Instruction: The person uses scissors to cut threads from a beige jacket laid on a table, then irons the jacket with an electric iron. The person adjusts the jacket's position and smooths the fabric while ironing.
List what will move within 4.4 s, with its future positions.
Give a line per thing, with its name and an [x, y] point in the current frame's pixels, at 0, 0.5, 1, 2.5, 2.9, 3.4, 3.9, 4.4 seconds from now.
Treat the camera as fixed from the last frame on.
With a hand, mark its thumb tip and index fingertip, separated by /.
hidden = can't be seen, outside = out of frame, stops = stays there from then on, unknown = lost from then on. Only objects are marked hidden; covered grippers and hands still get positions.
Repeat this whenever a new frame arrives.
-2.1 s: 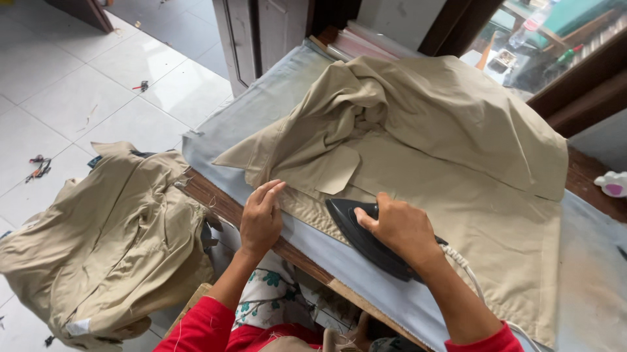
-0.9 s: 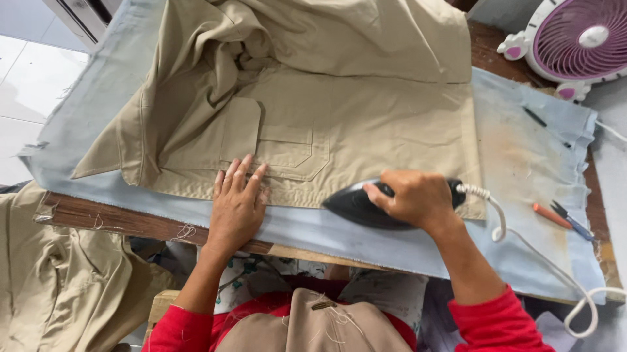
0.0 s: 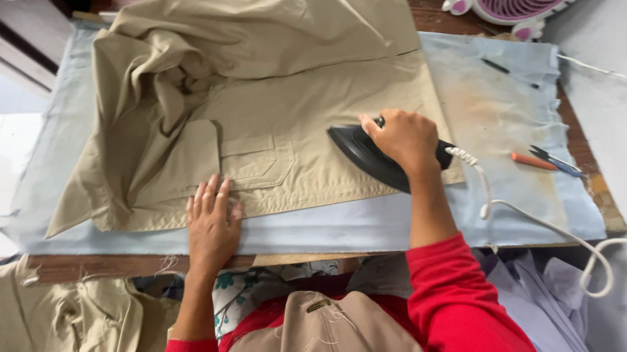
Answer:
black electric iron: [380, 156] [369, 198] [344, 193] [347, 127] [343, 136] [304, 91] [373, 88] [440, 129]
right hand: [361, 123]/[383, 130] [349, 183]/[373, 178] [314, 176]/[334, 182] [326, 98]/[347, 104] [320, 109]/[342, 115] [282, 50]/[299, 63] [360, 36]/[376, 51] [441, 73]/[459, 88]

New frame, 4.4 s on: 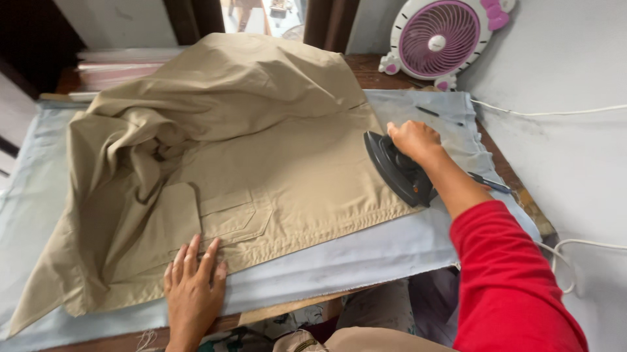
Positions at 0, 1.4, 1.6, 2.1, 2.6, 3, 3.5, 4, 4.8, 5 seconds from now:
black electric iron: [398, 168] [379, 154] [376, 144] [398, 199] [343, 133] [254, 151] [244, 151] [306, 137] [312, 166] [328, 194]
right hand: [390, 124]/[406, 134] [375, 111]/[382, 124] [373, 101]/[381, 111] [378, 165]/[397, 178] [317, 101]/[336, 113] [216, 127]/[240, 134] [209, 131]/[232, 131] [279, 112]/[299, 113] [285, 142]/[304, 141] [303, 178]/[319, 173]

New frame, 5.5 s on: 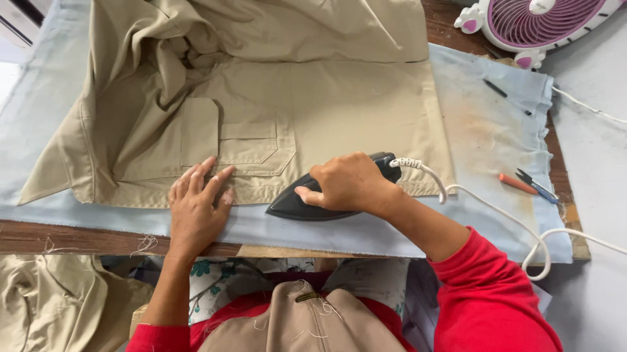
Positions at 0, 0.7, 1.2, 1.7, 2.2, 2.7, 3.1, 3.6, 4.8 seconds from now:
black electric iron: [328, 195] [379, 161] [445, 177] [437, 159] [436, 159] [434, 160] [435, 158] [410, 183] [353, 190]
left hand: [231, 195]/[231, 169] [231, 195]/[232, 169] [240, 190]/[245, 172] [308, 182]/[309, 181] [316, 200]/[315, 200] [330, 211]/[321, 215] [353, 192]/[347, 192] [332, 248]/[315, 251] [188, 199]/[182, 189]
right hand: [306, 193]/[326, 180] [360, 122]/[384, 132] [437, 131]/[458, 150] [434, 116]/[449, 131] [432, 115]/[448, 131] [434, 117]/[449, 131] [433, 115]/[448, 130] [391, 162]/[405, 161] [330, 183]/[350, 168]

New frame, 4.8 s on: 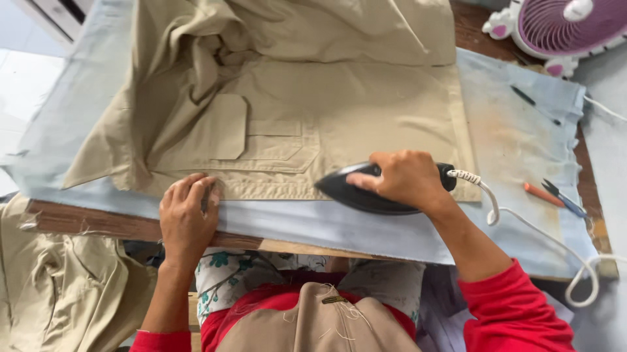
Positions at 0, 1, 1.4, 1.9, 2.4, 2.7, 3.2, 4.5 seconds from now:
black electric iron: [377, 190] [344, 193] [387, 169] [387, 171] [289, 193] [207, 196] [194, 203] [250, 124]
beige jacket: [289, 88] [289, 88] [289, 88] [289, 88] [289, 88] [302, 99] [292, 98] [281, 87]
left hand: [216, 191]/[212, 181] [195, 188]/[192, 176] [265, 173]/[265, 173] [288, 211]/[276, 213] [50, 145]/[59, 151] [107, 135]/[97, 147] [80, 148]/[93, 151] [76, 148]/[78, 141]
right hand: [354, 182]/[374, 168] [316, 191]/[338, 176] [367, 146]/[388, 140] [365, 146]/[386, 142] [259, 187]/[282, 169] [166, 187]/[196, 165] [154, 194]/[187, 172] [211, 103]/[245, 91]

